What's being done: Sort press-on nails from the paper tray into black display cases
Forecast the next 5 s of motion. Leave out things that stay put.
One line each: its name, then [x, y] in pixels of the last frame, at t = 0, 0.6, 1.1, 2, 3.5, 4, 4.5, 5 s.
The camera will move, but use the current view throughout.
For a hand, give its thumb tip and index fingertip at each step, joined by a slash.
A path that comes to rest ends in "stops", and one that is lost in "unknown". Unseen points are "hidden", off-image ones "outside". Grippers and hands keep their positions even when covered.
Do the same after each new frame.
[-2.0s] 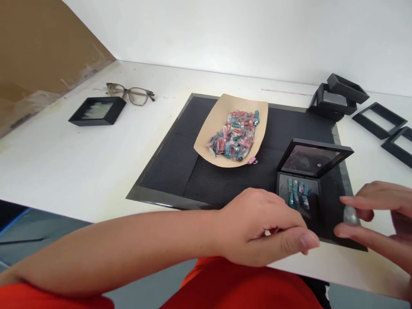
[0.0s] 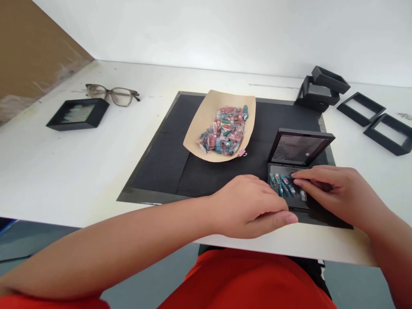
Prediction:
left hand: [298, 222]/[274, 225] [286, 193]/[282, 189] [278, 190]/[279, 183] stops
right hand: [298, 181]/[290, 182] [305, 175]/[305, 180] [310, 174]/[303, 175] [305, 178]/[298, 183] [301, 173]/[305, 186] [303, 174]/[308, 195] [320, 160]/[318, 160] [307, 161]/[303, 153]

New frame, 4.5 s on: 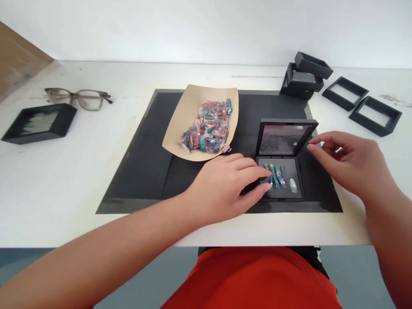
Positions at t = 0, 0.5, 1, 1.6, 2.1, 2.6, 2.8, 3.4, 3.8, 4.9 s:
black hinged display case: [281, 158] [278, 157] [267, 165] [259, 171] stops
left hand: [267, 182]/[267, 175] [269, 182]/[268, 177] [270, 184]/[246, 195] [266, 180]/[236, 196] [269, 184]/[237, 198] [273, 195]/[241, 206] [273, 197]/[241, 206] [273, 196]/[241, 206] [274, 200]/[242, 208] [273, 198]/[243, 205]
right hand: [309, 148]/[307, 148] [296, 150]/[293, 143] [289, 168]/[274, 153] [291, 162]/[283, 140] [287, 180]/[285, 181] [290, 185]/[293, 190] [292, 181]/[293, 184] [295, 172]/[296, 178] [302, 168]/[309, 168] [315, 157]/[312, 159]

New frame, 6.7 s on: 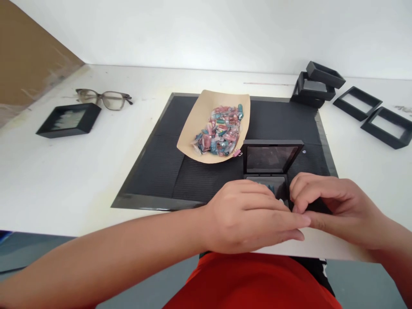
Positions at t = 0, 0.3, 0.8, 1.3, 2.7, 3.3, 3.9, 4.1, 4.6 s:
dark teal press-on nail: hidden hidden hidden hidden [303, 206] [308, 205] [388, 223] [393, 218] hidden
left hand: [304, 241]/[305, 223] [301, 231]/[299, 217] [288, 209]/[286, 204] [279, 232]/[234, 225] [289, 243]/[240, 225] [290, 242]/[245, 224] outside/[243, 229] outside/[245, 226] outside/[243, 228]
right hand: [289, 217]/[297, 226] [288, 215]/[285, 220] [295, 195]/[296, 198] [278, 229]/[275, 216] [301, 199]/[293, 212] [301, 204]/[301, 208] [363, 218]/[369, 226] [369, 217]/[377, 240] [411, 169]/outside

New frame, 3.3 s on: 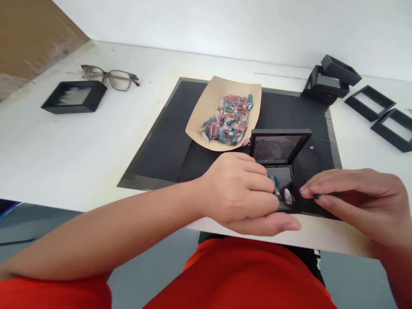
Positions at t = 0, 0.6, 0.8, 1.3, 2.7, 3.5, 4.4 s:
dark teal press-on nail: [316, 197] [402, 213] [408, 209] hidden [306, 207] hidden [284, 173]
left hand: [298, 229]/[250, 211] [301, 299]/[248, 215] [302, 294]/[250, 214] outside/[248, 215] [311, 216]/[303, 201] [280, 169]/[301, 182] [274, 152]/[288, 115]
right hand: [309, 196]/[310, 199] [375, 209]/[383, 216] [382, 208]/[390, 229] outside [303, 202]/[298, 215] [282, 179]/[286, 184] [288, 176]/[285, 175]

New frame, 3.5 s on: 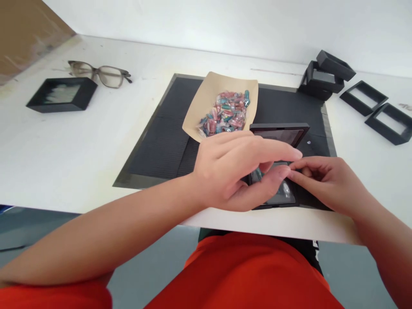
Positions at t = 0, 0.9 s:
left hand: [279, 161]/[299, 173] [273, 146]/[285, 109]
right hand: [281, 173]/[285, 179] [286, 170]/[283, 170]

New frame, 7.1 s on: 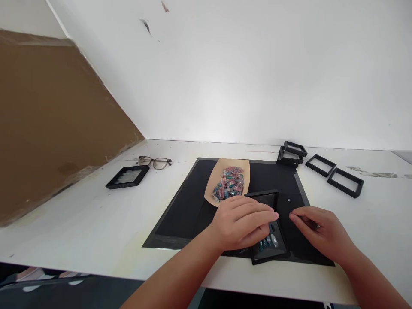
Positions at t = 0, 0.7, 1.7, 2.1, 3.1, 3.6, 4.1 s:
blue patterned press-on nail: hidden hidden hidden [289, 221] [283, 231] [283, 238] [283, 238]
left hand: [264, 214]/[277, 218] [288, 233]/[295, 237] [295, 238]/[298, 237] [286, 228]/[294, 230] [262, 192]/[262, 183] [259, 189]/[253, 169] [259, 189]/[258, 176]
right hand: [290, 215]/[290, 221] [290, 252]/[277, 230] [283, 237]/[277, 233] [289, 228]/[278, 219] [284, 236]/[277, 229] [283, 247]/[276, 235] [282, 245]/[276, 235]

